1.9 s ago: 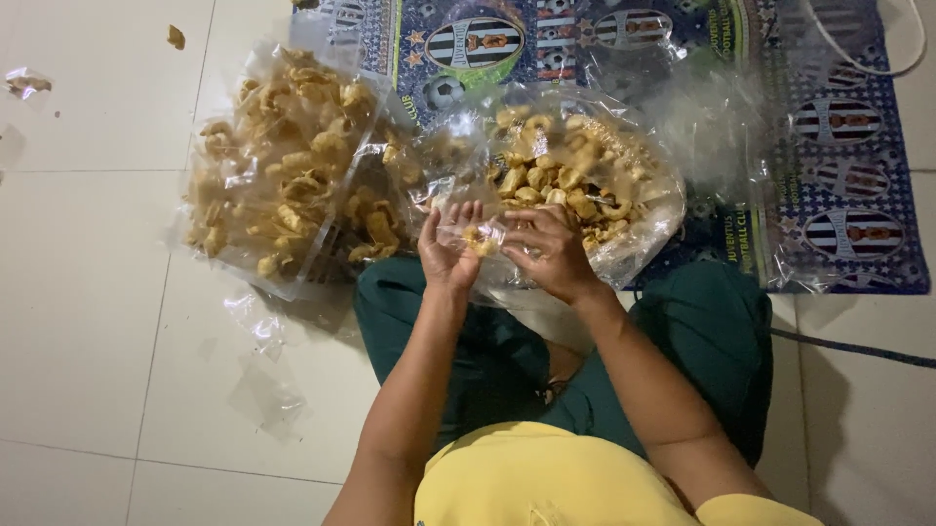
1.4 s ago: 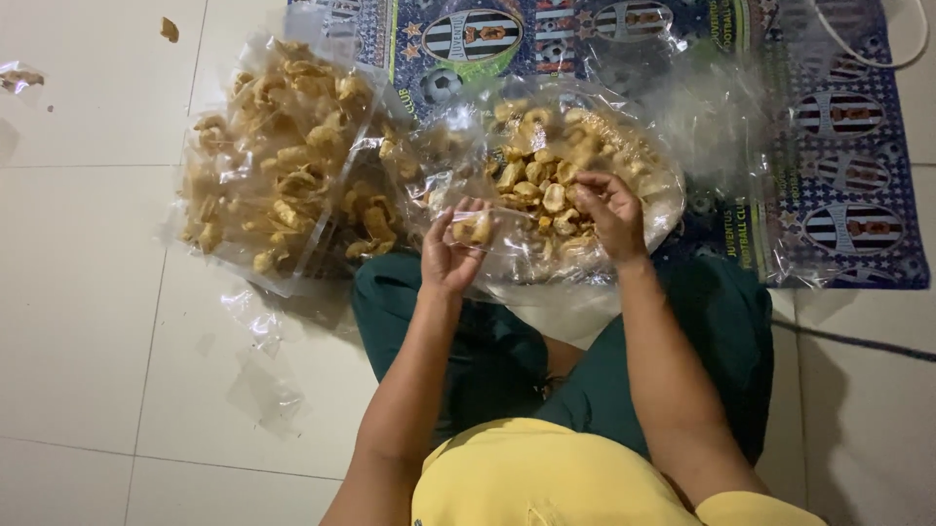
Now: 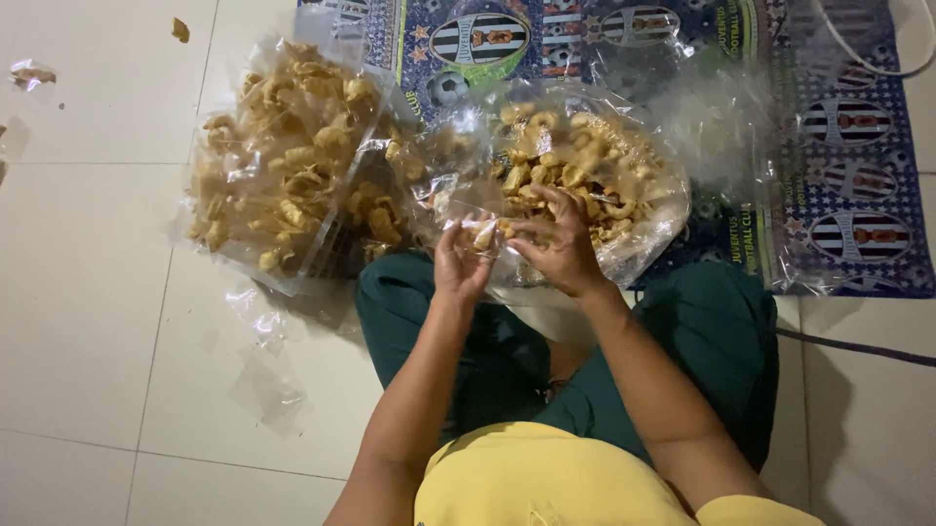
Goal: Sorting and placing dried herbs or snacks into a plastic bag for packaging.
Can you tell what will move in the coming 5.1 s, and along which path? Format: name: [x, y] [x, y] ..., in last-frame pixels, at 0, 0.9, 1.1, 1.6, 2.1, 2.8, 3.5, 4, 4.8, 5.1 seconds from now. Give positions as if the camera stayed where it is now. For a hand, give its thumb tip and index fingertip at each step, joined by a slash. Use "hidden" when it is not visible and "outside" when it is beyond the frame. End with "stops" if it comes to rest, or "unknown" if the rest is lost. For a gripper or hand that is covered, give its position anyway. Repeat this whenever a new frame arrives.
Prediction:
small clear plastic bag with snacks: [480, 234] [479, 231] [473, 229] [500, 225] [465, 215] [385, 221] stops
small clear plastic bag: hidden hidden hidden hidden hidden hidden [487, 235] [486, 217] stops
stack of empty clear bags: hidden hidden hidden hidden hidden [485, 242] [487, 241] [486, 224] [489, 221] [495, 231]
left hand: [459, 221]/[472, 215] [479, 220]/[489, 220] [474, 217]/[487, 217] [503, 240]/[498, 198] [483, 221]/[477, 213] [376, 219]/[348, 212] [372, 213]/[329, 203] [519, 266]/[506, 249] [485, 248]/[487, 243] [453, 225]/[454, 222]
right hand: [510, 240]/[515, 228] [504, 236]/[502, 230] [502, 245]/[489, 225] [538, 225]/[525, 213] [541, 241]/[527, 230] [515, 256]/[530, 233] [521, 239]/[522, 232] [515, 241]/[517, 234] [501, 246]/[508, 238] [508, 253]/[519, 232]

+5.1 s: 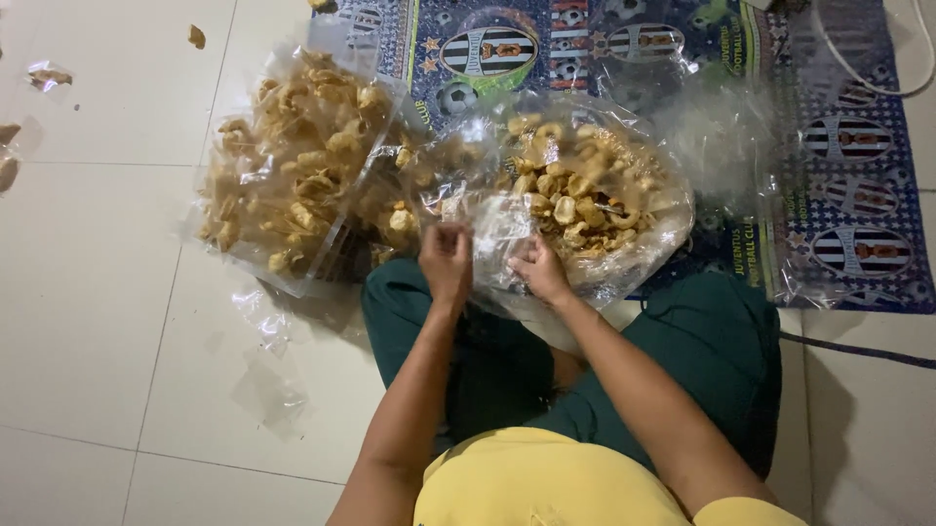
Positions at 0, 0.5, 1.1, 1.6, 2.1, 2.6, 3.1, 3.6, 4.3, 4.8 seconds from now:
small clear plastic bag: [491, 228] [481, 184] [503, 221] [512, 258] [522, 274] [574, 296] [556, 291] [543, 269] [535, 264] [554, 255]
left hand: [460, 231]/[461, 228] [483, 227]/[485, 222] [504, 236]/[485, 197] [507, 246]/[502, 249] [516, 241]/[504, 259] [527, 239]/[533, 260] [528, 242]/[534, 256] [502, 219]/[513, 226] [515, 228]/[520, 231] [503, 226]/[510, 228]
right hand: [513, 260]/[523, 239] [512, 244]/[522, 227] [528, 243]/[525, 234] [528, 259]/[524, 249] [532, 242]/[526, 249] [537, 239]/[523, 215] [536, 244]/[527, 238] [533, 238]/[532, 239] [529, 234]/[526, 220] [534, 246]/[539, 236]

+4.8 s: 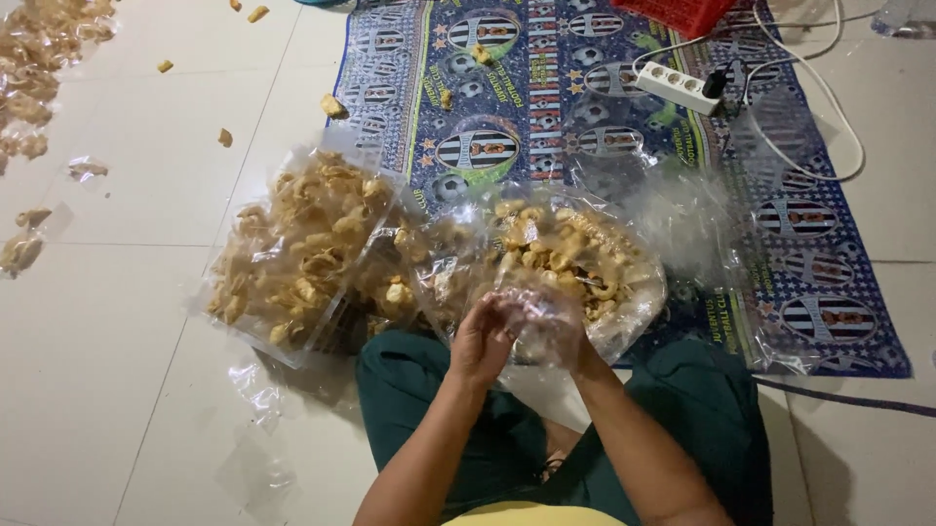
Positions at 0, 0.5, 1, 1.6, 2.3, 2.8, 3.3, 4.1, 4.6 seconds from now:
small clear plastic bag: [538, 321] [544, 327] [519, 336] [517, 304] [508, 317] [505, 314] [501, 305] [508, 327] [543, 341]
left hand: [491, 296]/[497, 297] [498, 300]/[500, 301] [496, 291]/[500, 289] [481, 294]/[473, 287] [492, 307]/[487, 298] [492, 307]/[477, 292] [488, 300]/[480, 265] [500, 291]/[489, 304] [519, 297]/[527, 315]
right hand: [520, 313]/[524, 305] [517, 319]/[525, 319] [524, 302]/[506, 299] [610, 263]/[532, 273] [528, 304]/[526, 287] [526, 298]/[523, 285] [523, 300]/[523, 286] [516, 310]/[517, 297] [531, 298]/[499, 296]

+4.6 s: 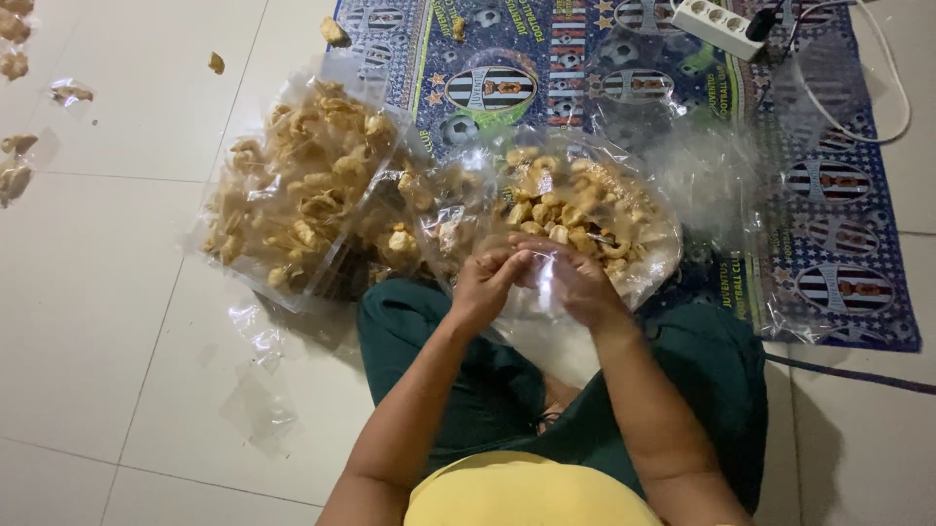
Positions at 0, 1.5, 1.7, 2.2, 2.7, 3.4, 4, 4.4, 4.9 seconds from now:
small clear plastic bag: [556, 300] [542, 305] [550, 305] [527, 319] [488, 282] [476, 261] [477, 256] [474, 257] [483, 262]
left hand: [533, 252]/[539, 270] [518, 248]/[517, 246] [524, 252]/[523, 248] [521, 250]/[523, 252] [525, 254]/[529, 242] [435, 235]/[455, 203] [459, 233]/[466, 221] [450, 231]/[460, 227] [478, 235]/[486, 235]
right hand: [547, 253]/[511, 249] [543, 258]/[526, 256] [532, 268]/[533, 257] [531, 265]/[534, 267] [536, 256]/[502, 265] [523, 259]/[492, 246] [498, 286]/[490, 256] [487, 282]/[486, 258] [491, 288]/[487, 285]

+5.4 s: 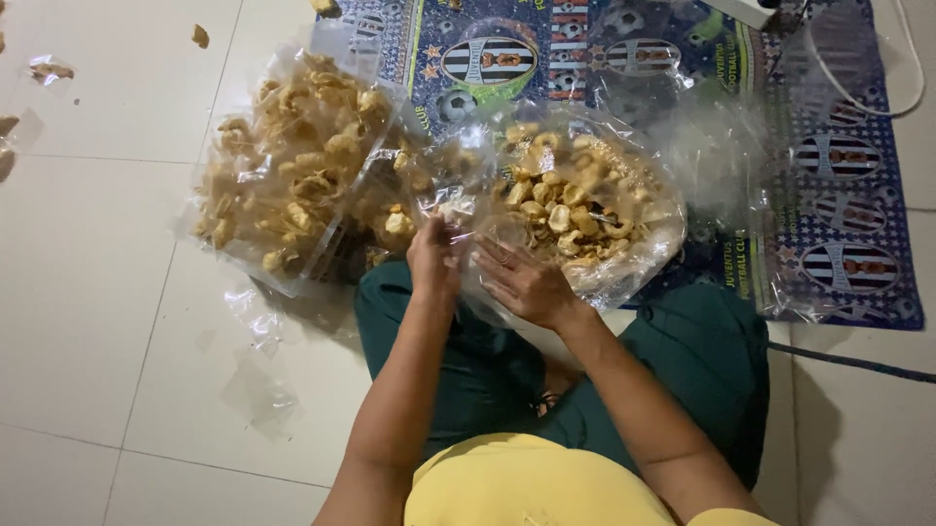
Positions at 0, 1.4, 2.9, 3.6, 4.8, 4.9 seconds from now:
small clear plastic bag: [477, 245] [478, 246] [468, 232] [474, 230] [489, 227] [489, 226]
curved golden snack piece: hidden hidden [524, 226] [512, 223] [498, 224] [499, 222]
left hand: [441, 217]/[440, 225] [438, 201]/[446, 202] [412, 201]/[421, 196] [427, 203]/[433, 198] [479, 211]/[464, 193] [486, 213]/[470, 192]
right hand: [483, 282]/[469, 259] [515, 258]/[515, 247] [546, 224]/[545, 217] [535, 239]/[546, 219] [517, 242]/[521, 231] [519, 238]/[524, 231]

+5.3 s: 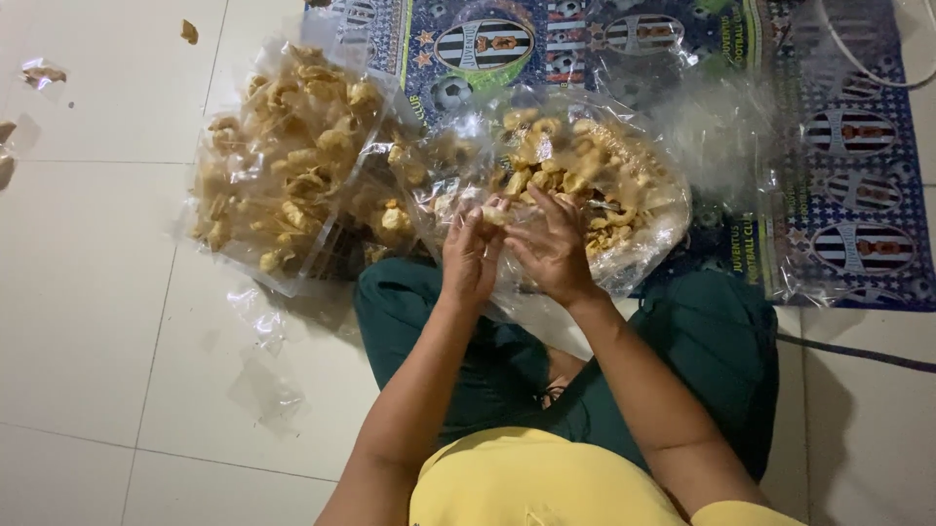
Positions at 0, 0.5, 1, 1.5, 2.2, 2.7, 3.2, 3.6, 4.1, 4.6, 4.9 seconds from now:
small clear plastic bag: [488, 222] [478, 229] [475, 229] [469, 225] [471, 220] [480, 222] [489, 222] [490, 224] [491, 225] [515, 213] [512, 226]
curved golden snack piece: [494, 213] [453, 205] [444, 205] [436, 202] [440, 200] [459, 198] [483, 210] [475, 214] [472, 218] [497, 209] hidden
round golden snack piece: hidden hidden [570, 232] [556, 186] [509, 219] [506, 234] [513, 222] [499, 224] [499, 227] [524, 216] hidden
left hand: [478, 217]/[470, 203] [444, 204]/[448, 204] [430, 205]/[435, 196] [419, 202]/[429, 198] [422, 199]/[433, 195] [442, 195]/[435, 176] [473, 205]/[471, 198] [478, 205]/[477, 205] [488, 213]/[490, 208] [508, 231]/[440, 193] [520, 243]/[521, 216]
right hand: [504, 238]/[518, 195] [576, 193]/[569, 186] [577, 238]/[577, 227] [562, 203]/[582, 191] [514, 235]/[533, 218] [524, 241]/[529, 231] [529, 225]/[538, 216] [515, 240]/[521, 217] [518, 231]/[514, 212] [549, 209]/[545, 201] [528, 223]/[531, 215]

